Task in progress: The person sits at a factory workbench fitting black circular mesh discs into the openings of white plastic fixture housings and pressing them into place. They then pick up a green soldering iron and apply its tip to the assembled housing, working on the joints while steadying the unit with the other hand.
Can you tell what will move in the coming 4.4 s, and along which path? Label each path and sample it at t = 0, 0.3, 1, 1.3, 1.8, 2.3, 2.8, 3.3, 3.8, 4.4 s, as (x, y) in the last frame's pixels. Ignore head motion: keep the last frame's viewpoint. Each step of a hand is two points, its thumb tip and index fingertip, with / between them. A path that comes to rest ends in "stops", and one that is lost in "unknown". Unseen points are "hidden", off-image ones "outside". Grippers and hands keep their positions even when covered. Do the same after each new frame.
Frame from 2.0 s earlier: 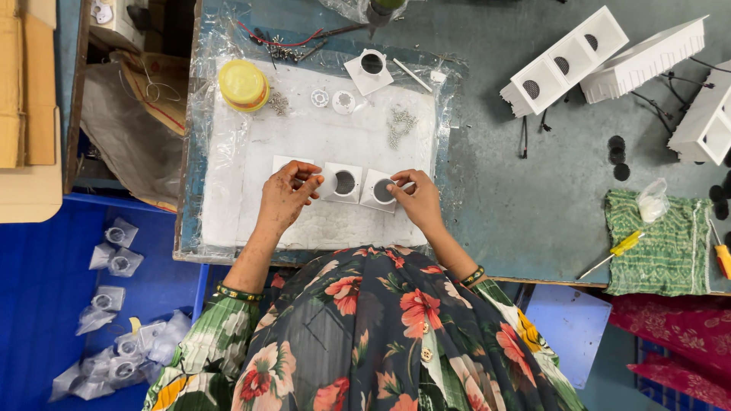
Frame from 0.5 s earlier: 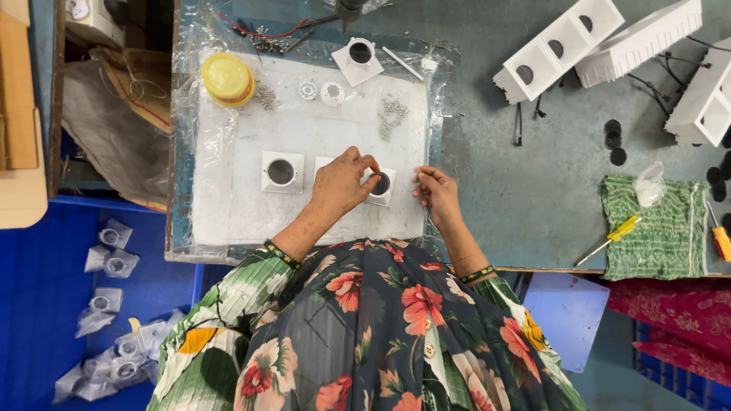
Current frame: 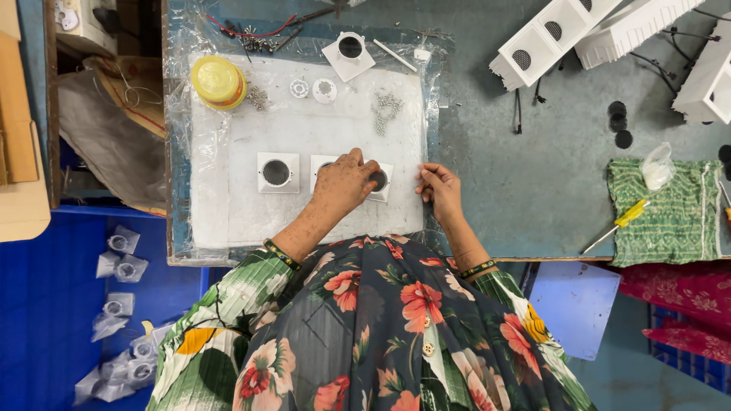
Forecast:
left hand: (374, 187)/(373, 173) (377, 188)/(385, 173) (377, 183)/(377, 179) (373, 180)/(371, 176) (363, 196)/(368, 192) (360, 197)/(369, 193) (371, 199)/(373, 189) (369, 204)/(376, 187) (362, 211)/(360, 204) (361, 219)/(366, 197)

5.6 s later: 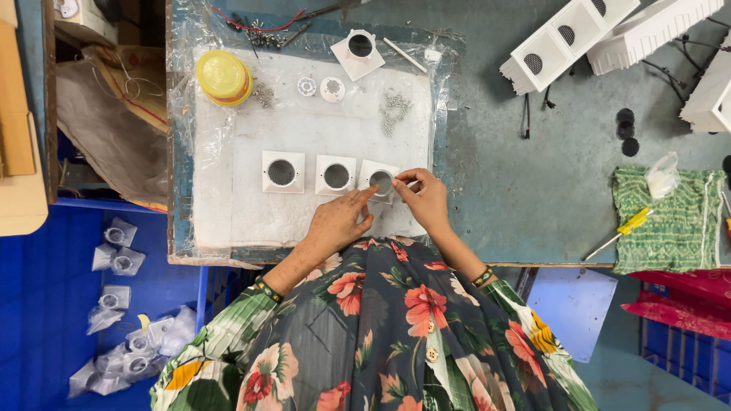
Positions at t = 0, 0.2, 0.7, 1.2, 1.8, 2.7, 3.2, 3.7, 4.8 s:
left hand: (371, 219)/(376, 186) (366, 221)/(372, 188) (366, 221)/(373, 189) (365, 219)/(372, 187) (361, 219)/(372, 186) (362, 219)/(372, 188) (361, 219)/(371, 189) (362, 209)/(377, 170) (363, 208)/(360, 165)
right hand: (392, 181)/(397, 177) (394, 178)/(397, 177) (391, 171)/(391, 173) (389, 171)/(390, 173) (391, 180)/(396, 174) (396, 190)/(383, 177) (395, 190)/(383, 174) (395, 190)/(383, 175) (395, 190)/(392, 181)

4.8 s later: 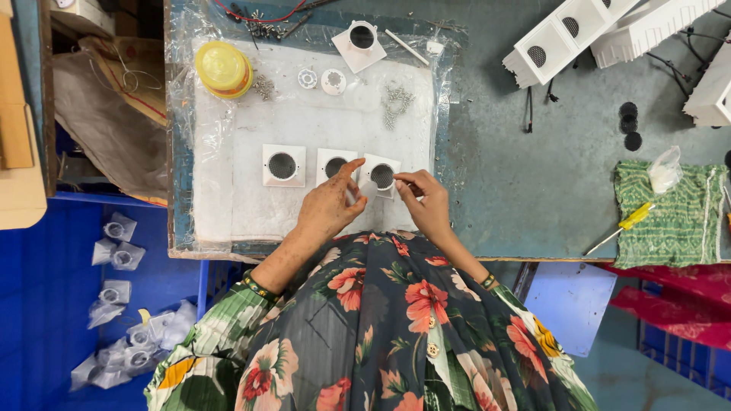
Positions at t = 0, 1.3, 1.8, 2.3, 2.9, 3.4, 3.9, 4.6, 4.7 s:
left hand: (365, 203)/(362, 159) (364, 216)/(375, 176) (357, 212)/(372, 175) (372, 215)/(362, 184) (341, 168)/(336, 162) (343, 168)/(334, 152) (341, 166)/(331, 153) (361, 101)/(371, 85) (360, 102)/(368, 89)
right hand: (397, 184)/(394, 175) (389, 174)/(395, 171) (383, 173)/(393, 169) (378, 171)/(391, 168) (391, 167)/(395, 172) (393, 170)/(397, 176) (398, 165)/(398, 174) (390, 163)/(388, 173) (390, 162)/(388, 172)

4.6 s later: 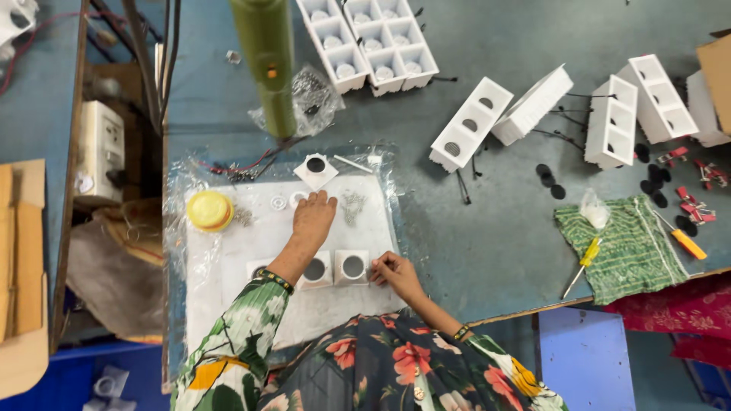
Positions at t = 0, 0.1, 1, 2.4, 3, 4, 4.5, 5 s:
left hand: (331, 207)/(336, 194) (330, 208)/(335, 197) (339, 205)/(338, 193) (257, 289)/(263, 281) (254, 288)/(264, 277) (262, 299)/(268, 280) (250, 297)/(253, 279) (252, 292)/(252, 277)
right hand: (364, 251)/(365, 260) (364, 250)/(365, 259) (371, 252)/(371, 260) (359, 272)/(368, 277) (359, 277)/(366, 282) stops

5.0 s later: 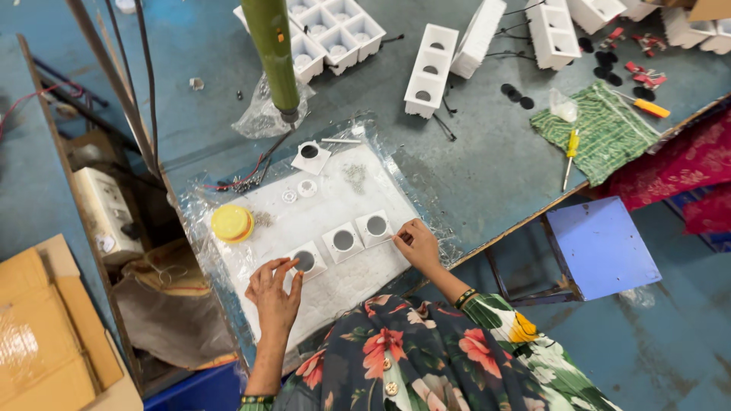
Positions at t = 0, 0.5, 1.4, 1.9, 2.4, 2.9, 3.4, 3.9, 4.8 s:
white three-cell fixture housing with black wires: (297, 53) (297, 53) (297, 53) (286, 30) (298, 12) (440, 138) (394, 260) (366, 220) (352, 228)
left hand: (301, 276)/(296, 263) (343, 274)/(340, 266) (377, 266)/(368, 282) (368, 251)/(358, 271) (360, 230)/(355, 249) (360, 260)/(346, 262) (367, 322)/(327, 281) (299, 244)/(297, 240) (321, 273)/(301, 229)
right hand: (389, 233)/(396, 233) (388, 231)/(398, 233) (390, 187)/(393, 189) (311, 72)/(301, 44) outside (522, 93)/(491, 83) (481, 203)/(433, 186) (430, 180)/(407, 183) (401, 234)/(382, 192)

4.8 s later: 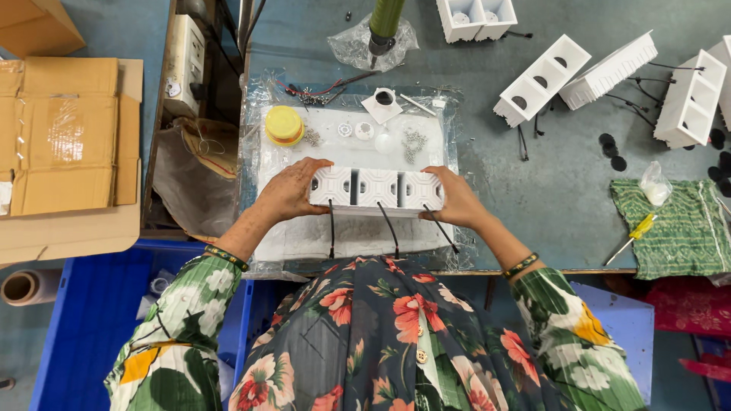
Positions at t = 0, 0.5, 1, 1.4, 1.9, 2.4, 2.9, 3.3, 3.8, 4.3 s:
left hand: (328, 212)/(331, 163) (329, 213)/(333, 165) (329, 217)/(333, 170) (326, 215)/(332, 171) (331, 211)/(336, 166) (330, 215)/(334, 169) (329, 216)/(333, 170) (325, 220)/(332, 168) (364, 224)/(379, 176) (364, 225)/(376, 182)
right hand: (418, 218)/(422, 171) (412, 218)/(415, 173) (413, 222)/(413, 179) (411, 221)/(414, 179) (412, 219)/(417, 175) (411, 219)/(416, 177) (409, 220)/(415, 175) (408, 224)/(413, 172) (403, 222)/(411, 178) (406, 229)/(414, 189)

